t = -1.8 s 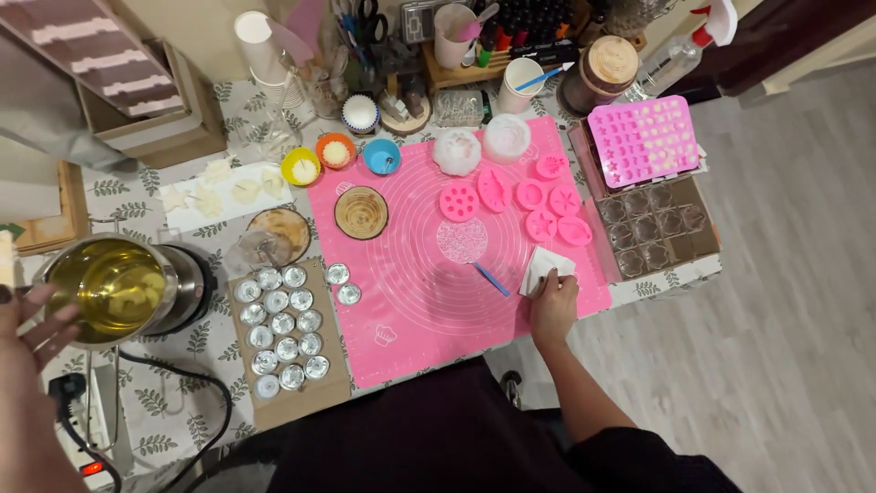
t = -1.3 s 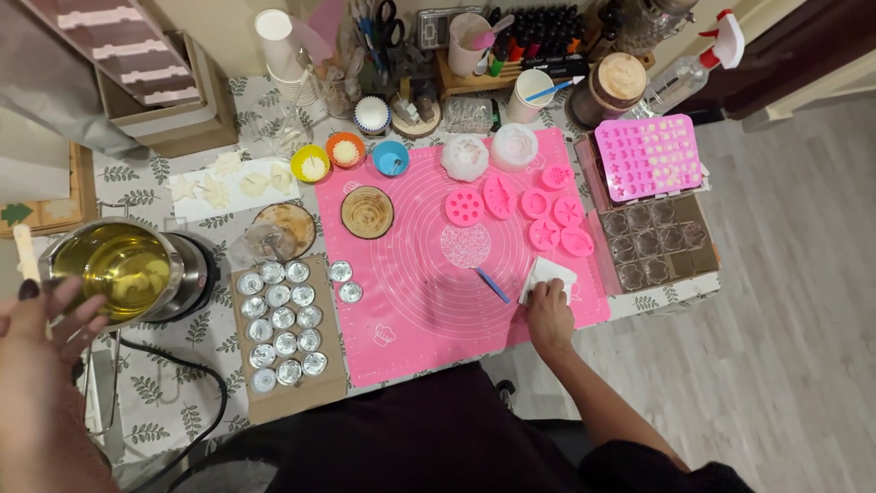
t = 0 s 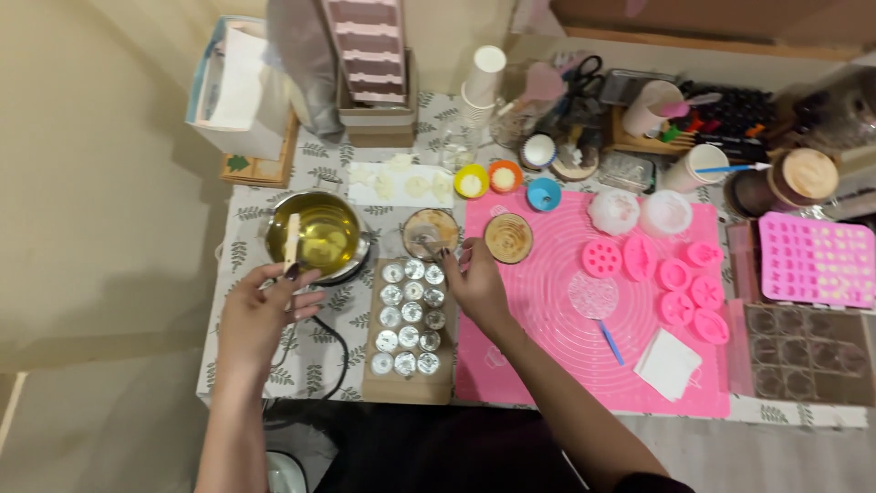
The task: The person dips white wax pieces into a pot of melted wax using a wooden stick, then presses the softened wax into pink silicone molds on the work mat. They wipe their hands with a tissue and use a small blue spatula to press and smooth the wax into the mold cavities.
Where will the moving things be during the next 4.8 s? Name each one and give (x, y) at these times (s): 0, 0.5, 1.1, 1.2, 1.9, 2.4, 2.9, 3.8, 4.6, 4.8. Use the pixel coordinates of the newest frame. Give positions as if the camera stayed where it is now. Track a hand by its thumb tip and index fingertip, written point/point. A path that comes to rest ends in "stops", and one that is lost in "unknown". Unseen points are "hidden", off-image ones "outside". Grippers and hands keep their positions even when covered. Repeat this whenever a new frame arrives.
wooden stick: (292, 242) (291, 238) (301, 245) (299, 251) (303, 249) (304, 255) (295, 255) (284, 250) (298, 260) (293, 256)
metal spoon: (430, 248) (432, 248) (329, 250) (317, 251) (330, 241) (316, 257) (326, 252) (322, 250) (328, 245) (333, 237)
left hand: (286, 279)/(290, 270) (286, 271)/(303, 264) (294, 268)/(310, 268) (293, 269)/(308, 271) (296, 274)/(311, 273) (296, 282)/(310, 281) (283, 273)/(307, 275) (275, 266)/(279, 282) (289, 275)/(301, 294) (284, 278)/(294, 294)
right hand: (447, 258)/(462, 247) (443, 259)/(438, 269) (371, 281)/(359, 262) (364, 280)/(351, 260) (374, 268)/(367, 251) (366, 286)/(356, 267) (374, 285)/(365, 261) (376, 282)/(364, 257) (381, 273)/(369, 257) (380, 266)/(370, 251)

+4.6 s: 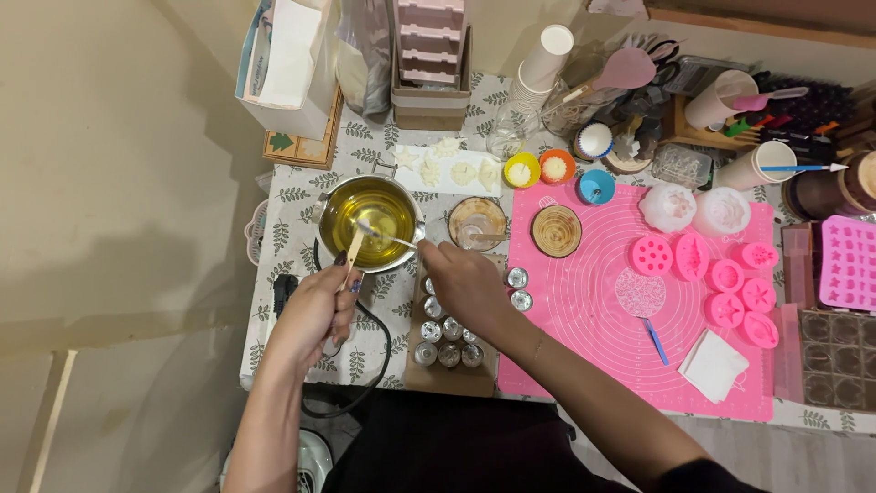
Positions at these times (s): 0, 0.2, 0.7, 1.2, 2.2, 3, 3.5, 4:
wooden stick: (353, 251) (349, 246) (342, 263) (337, 259) (327, 266) (343, 267) (509, 274) (647, 311)
metal spoon: (383, 236) (389, 228) (369, 238) (380, 226) (449, 211) hidden hidden hidden
white tissue: (713, 364) (713, 364) (713, 364) (713, 364) (713, 364) (713, 364) (703, 372) (839, 377)
left hand: (344, 265)/(357, 286) (338, 268)/(350, 286) (331, 263)/(345, 289) (300, 252)/(336, 294) (291, 273)/(304, 320) (361, 287)/(376, 317) (546, 321)/(548, 340) (758, 387)/(761, 422)
right hand: (436, 267)/(424, 250) (436, 259)/(426, 244) (422, 269)/(411, 250) (422, 261)/(413, 242) (494, 237)/(486, 231) (521, 239)/(543, 235) (713, 370)/(738, 354) (796, 384)/(763, 368)

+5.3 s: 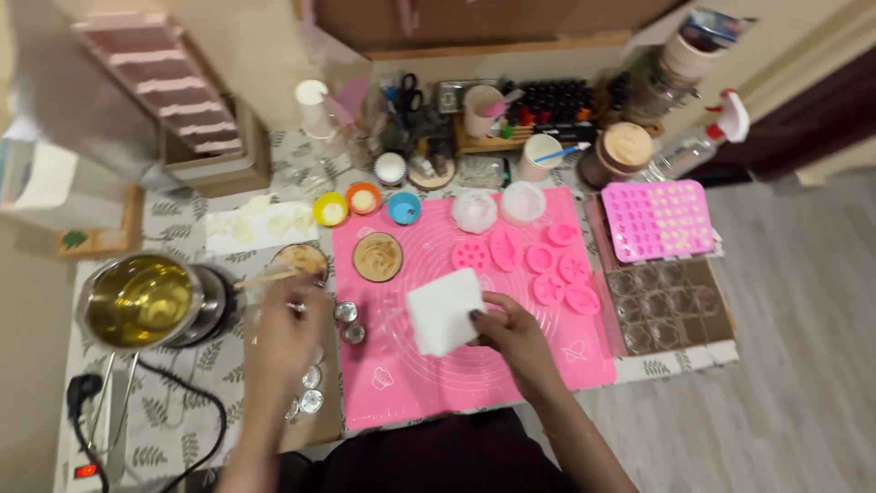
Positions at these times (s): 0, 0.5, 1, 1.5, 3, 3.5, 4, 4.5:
white tissue: (445, 311) (438, 292) (501, 312) (516, 328) (557, 346) stops
half-filled pink silicone mold tray: (658, 219) (658, 219) (658, 219) (658, 219) (658, 219) (653, 228) (647, 237) (667, 224)
left hand: (320, 290)/(308, 280) (421, 294)/(427, 286) (488, 299)/(467, 278) (514, 316)/(514, 306) (456, 346)/(424, 321) (467, 338)/(439, 314) (584, 290)/(573, 277) (632, 222)/(626, 218)
right hand: (479, 318)/(479, 300) (470, 295)/(460, 305) (522, 293)/(504, 285) (543, 315)/(525, 309) (599, 312)/(610, 298) (717, 242)/(728, 236) (714, 244)/(708, 259) (724, 239)/(717, 250)

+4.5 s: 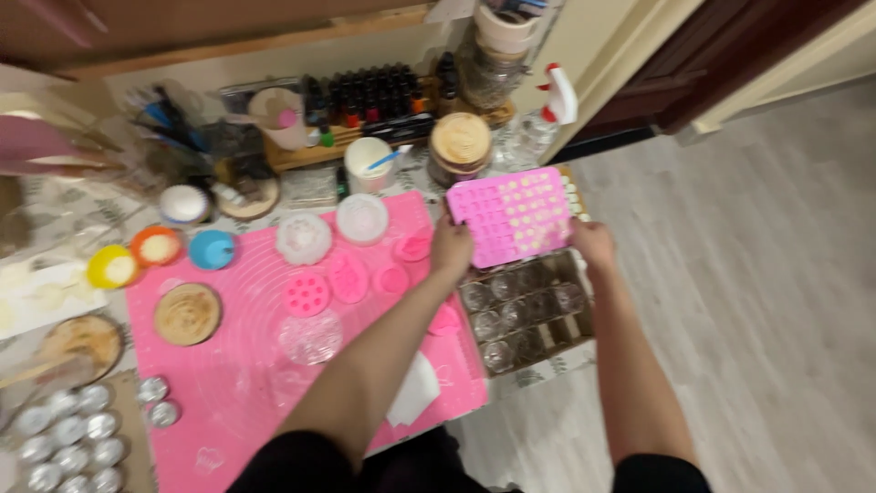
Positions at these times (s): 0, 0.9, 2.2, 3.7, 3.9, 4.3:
half-filled pink silicone mold tray: (511, 216) (258, 333) (250, 413) (245, 423) stops
white paper cup: (370, 163) (370, 163) (370, 163) (228, 398) (165, 431) (131, 437)
blue spatula with white tips: (387, 157) (387, 157) (376, 136) (165, 395) (223, 349) (273, 330)
left hand: (463, 224)/(460, 218) (171, 376)/(175, 356) (176, 450)/(170, 435) (203, 434)/(139, 404) (129, 462)/(69, 446) (73, 487)/outside
right hand: (570, 223)/(569, 235) (346, 328)/(338, 321) (389, 124)/(389, 121) (153, 461)/(152, 387) (222, 317)/(213, 320) (290, 318)/(279, 323)

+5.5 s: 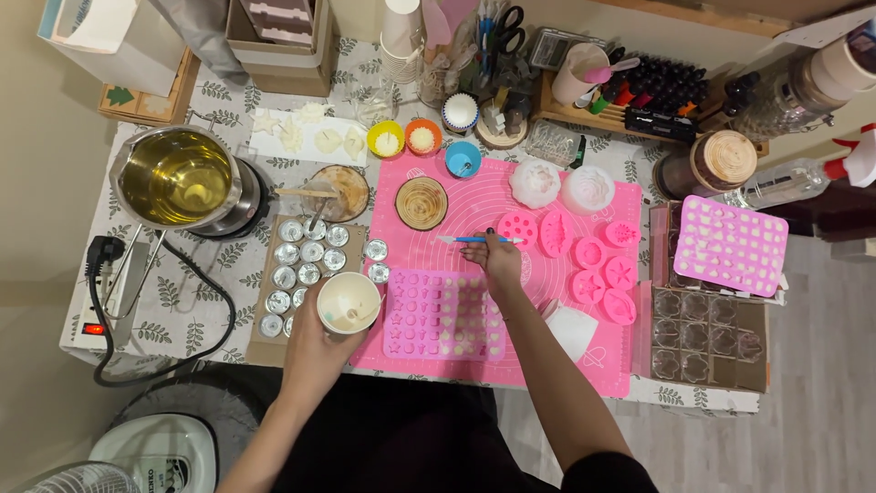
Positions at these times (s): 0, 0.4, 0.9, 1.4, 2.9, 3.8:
white paper cup: (348, 304) (349, 301) (379, 296) (373, 278) (351, 297) (353, 297)
blue spatula with white tips: (478, 240) (464, 244) (459, 245) (448, 250) (452, 239) (450, 260)
left hand: (366, 327)/(332, 280) (367, 325)/(332, 278) (390, 323)/(362, 279) (390, 310)/(368, 259) (370, 325)/(345, 276) (372, 319)/(341, 273)
right hand: (491, 230)/(476, 236) (475, 233)/(463, 240) (477, 232)/(460, 240) (471, 248)/(453, 252) (461, 222)/(454, 235) (429, 260)/(431, 254)

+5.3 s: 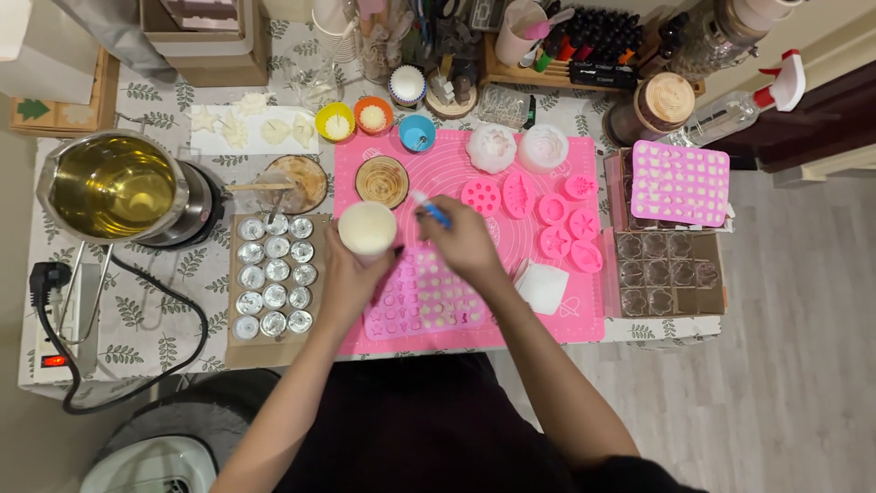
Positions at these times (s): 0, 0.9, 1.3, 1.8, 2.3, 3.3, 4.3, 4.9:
half-filled pink silicone mold tray: (423, 293) (436, 285) (437, 287) (513, 212) (513, 204) stops
white paper cup: (367, 230) (402, 174) stops
blue spatula with white tips: (434, 211) (500, 271) (498, 270) (585, 202) (592, 228) (424, 163) (494, 187) (540, 220)
left hand: (396, 256)/(350, 219) (381, 282)/(361, 275) (387, 296)/(381, 296) (476, 208)/(462, 207) (475, 270)/(461, 261) (397, 308)/(393, 292) (333, 254)/(353, 253) (421, 246)/(397, 210)
right hand: (425, 219)/(420, 213) (496, 283)/(502, 290) (491, 287)/(496, 288) (572, 217)/(568, 218) (579, 235)/(576, 234) (432, 169)/(431, 170) (513, 163)/(496, 162) (565, 209)/(542, 215)

